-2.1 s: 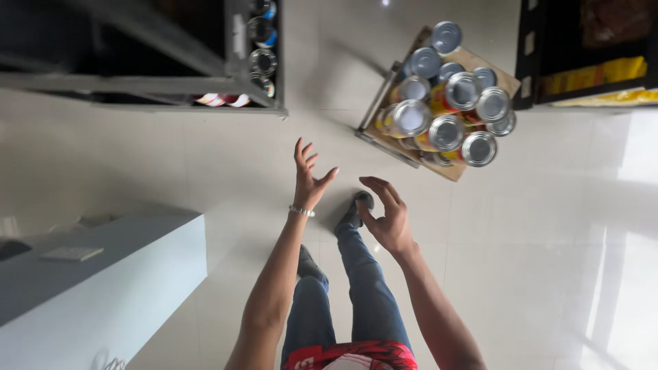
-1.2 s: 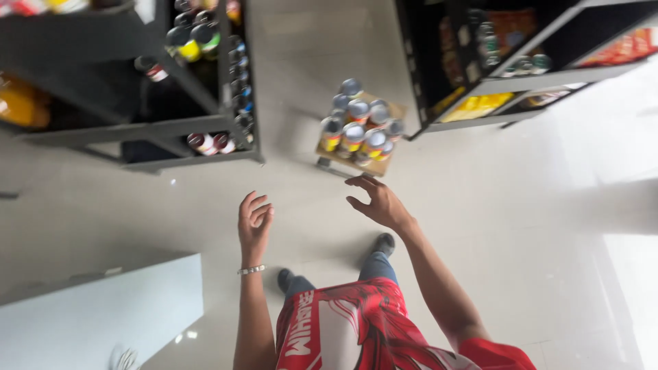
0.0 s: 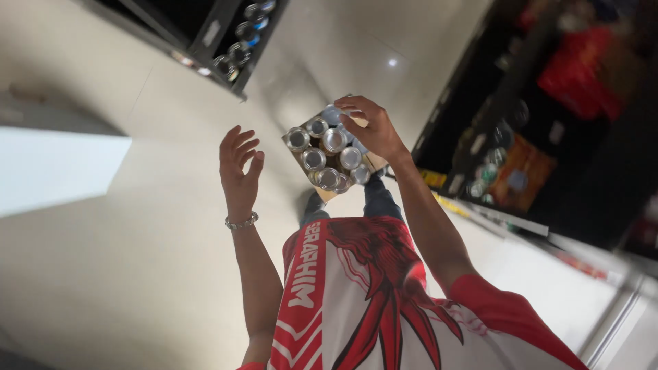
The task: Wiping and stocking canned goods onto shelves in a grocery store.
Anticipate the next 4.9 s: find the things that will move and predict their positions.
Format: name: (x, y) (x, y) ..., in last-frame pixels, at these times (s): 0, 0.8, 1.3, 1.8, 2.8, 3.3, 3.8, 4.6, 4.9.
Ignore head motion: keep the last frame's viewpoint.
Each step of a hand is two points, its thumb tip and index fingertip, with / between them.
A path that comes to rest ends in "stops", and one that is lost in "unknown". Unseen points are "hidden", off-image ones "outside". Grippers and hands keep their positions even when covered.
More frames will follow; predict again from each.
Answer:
left hand: (262, 154)/(239, 127) (241, 202)/(202, 190) (273, 176)/(229, 169) (291, 125)/(248, 123) outside outside outside outside outside
right hand: (341, 118)/(337, 103) (285, 136)/(273, 123) (297, 115)/(280, 106) (321, 14)/(306, 6) outside outside outside outside outside

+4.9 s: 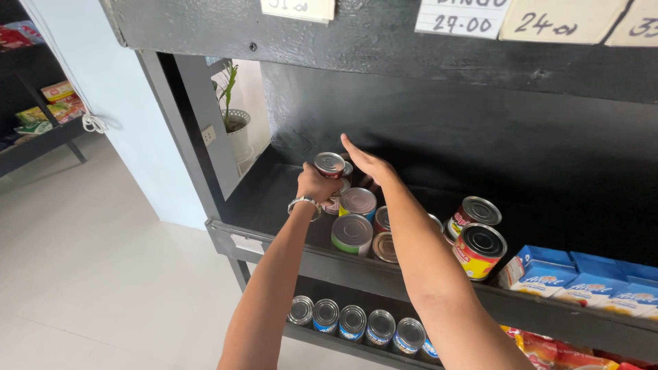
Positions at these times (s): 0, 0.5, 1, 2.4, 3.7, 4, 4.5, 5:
small red-labeled can: (329, 166) (327, 171) (326, 171) outside outside outside outside hidden
small red-labeled can: (347, 170) hidden hidden outside outside stops
small red-labeled can: (333, 200) (333, 200) (333, 200) (333, 200) (333, 200) outside outside outside
left hand: (346, 182)/(317, 170) (345, 189)/(324, 174) (341, 187)/(317, 174) outside outside outside outside outside
right hand: (343, 136)/(349, 151) (334, 144)/(345, 159) (333, 146)/(339, 162) outside outside outside outside outside

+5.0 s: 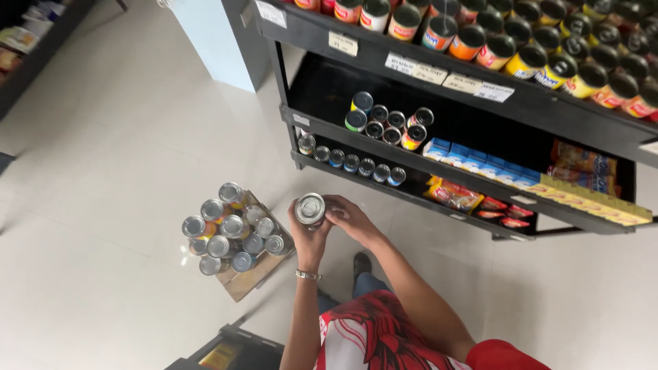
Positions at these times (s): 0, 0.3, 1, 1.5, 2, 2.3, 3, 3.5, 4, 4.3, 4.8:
small red-labeled can: (311, 210) (309, 195) (320, 61) outside outside outside (361, 121) (455, 210) (433, 227) (408, 274) (387, 193)
purple-gray cleaning cloth: hidden hidden outside outside outside outside (403, 115) (449, 176) (468, 208) (420, 236) (416, 194)
left hand: (333, 216)/(300, 198) (331, 203)/(299, 181) (342, 74)/(313, 47) (326, 3)/outside outside outside (386, 144)/(360, 112) (470, 232)/(445, 186) (430, 231)/(426, 205) (408, 273)/(406, 223) (362, 200)/(383, 163)
right hand: (327, 212)/(322, 199) (327, 199)/(322, 180) (338, 76)/(335, 60) outside outside outside (410, 158)/(407, 147) (451, 203)/(443, 186) (471, 214)/(460, 207) (417, 244)/(412, 232) (383, 220)/(411, 200)

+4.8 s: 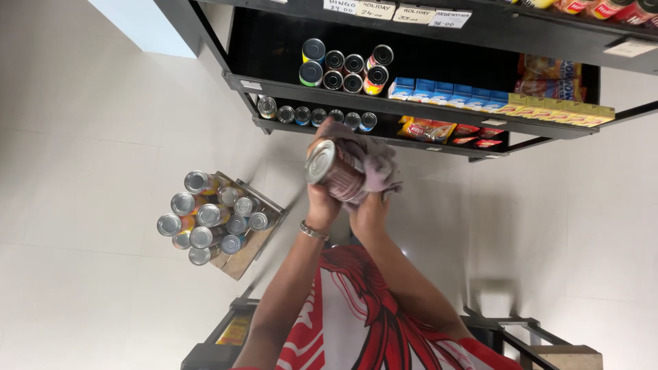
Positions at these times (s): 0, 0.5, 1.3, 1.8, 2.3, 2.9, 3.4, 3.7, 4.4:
small red-labeled can: (334, 171) (347, 176) (348, 82) (342, 71) (341, 72) (347, 66) stops
small red-labeled can: (244, 207) (244, 207) (244, 207) (244, 207) (244, 207) (244, 207) (244, 207) (249, 172) (256, 161)
purple-gray cleaning cloth: (370, 159) (342, 212) (334, 105) (325, 108) (321, 106) (269, 159) (259, 180) (270, 179) (278, 173)
left hand: (307, 187)/(326, 134) (334, 163)/(347, 150) (350, 98)/(336, 71) (334, 104)/(328, 87) (320, 99)/(317, 94) (273, 187)/(263, 181) (246, 182)/(223, 184) (251, 170)/(226, 169) (241, 164)/(217, 157)
right hand: (346, 189)/(369, 164) (379, 182)/(384, 119) (340, 89)/(352, 65) (334, 76)/(344, 58) (329, 80)/(341, 61) (284, 159)/(278, 149) (272, 173)/(267, 165) (282, 172)/(278, 164) (304, 166)/(304, 154)

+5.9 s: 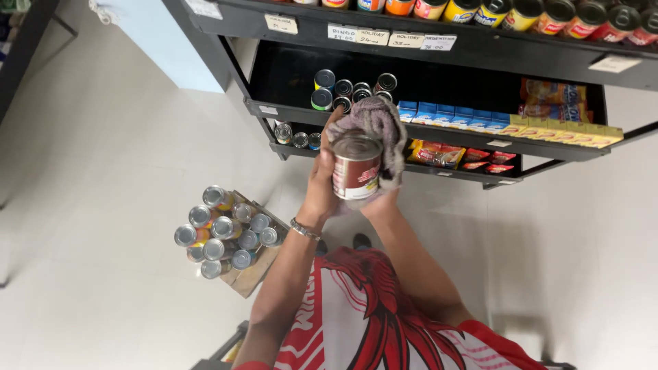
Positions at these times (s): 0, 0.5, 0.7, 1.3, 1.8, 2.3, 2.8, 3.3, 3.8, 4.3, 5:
small red-labeled can: (356, 166) (300, 150) (308, 145) (350, 117) (342, 87) (347, 75) (359, 70) (364, 79) (363, 82) (362, 83) (352, 87)
purple-gray cleaning cloth: (380, 132) (323, 146) (333, 134) (368, 142) (362, 125) (357, 116) (356, 117) (356, 114) (373, 111) stops
left hand: (322, 151)/(341, 115) (305, 160)/(301, 141) (287, 158)/(307, 131) (361, 137)/(342, 116) (349, 103)/(338, 84) (355, 88)/(344, 71) (367, 78)/(354, 62) (371, 87)/(358, 72) (365, 85)/(360, 71) (358, 80)/(357, 75) (358, 81)/(351, 75)
right hand: (399, 149)/(372, 122) (331, 160)/(334, 138) (346, 137)/(334, 126) (372, 135)/(379, 129) (360, 123)/(374, 103) (356, 115)/(373, 90) (354, 118)/(369, 94) (354, 117)/(366, 98) (371, 98)/(386, 83) (371, 94)/(377, 92) (376, 104)/(383, 95)

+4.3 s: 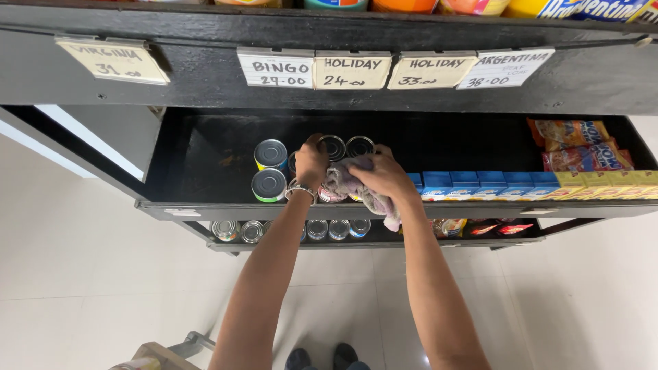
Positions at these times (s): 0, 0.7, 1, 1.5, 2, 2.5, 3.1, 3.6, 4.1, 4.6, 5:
small red-labeled can: (331, 150) (316, 162) stops
purple-gray cleaning cloth: (360, 185) (361, 199) (360, 247) (247, 351) outside outside outside outside outside outside outside
left hand: (323, 143)/(320, 134) (324, 147)/(312, 138) (314, 156)/(311, 140) outside/(224, 347) outside outside outside outside unknown
right hand: (351, 169)/(359, 161) (367, 191)/(376, 171) (375, 234)/(374, 220) (255, 349)/(254, 320) outside/(241, 362) (241, 365)/(242, 353) outside outside outside outside outside

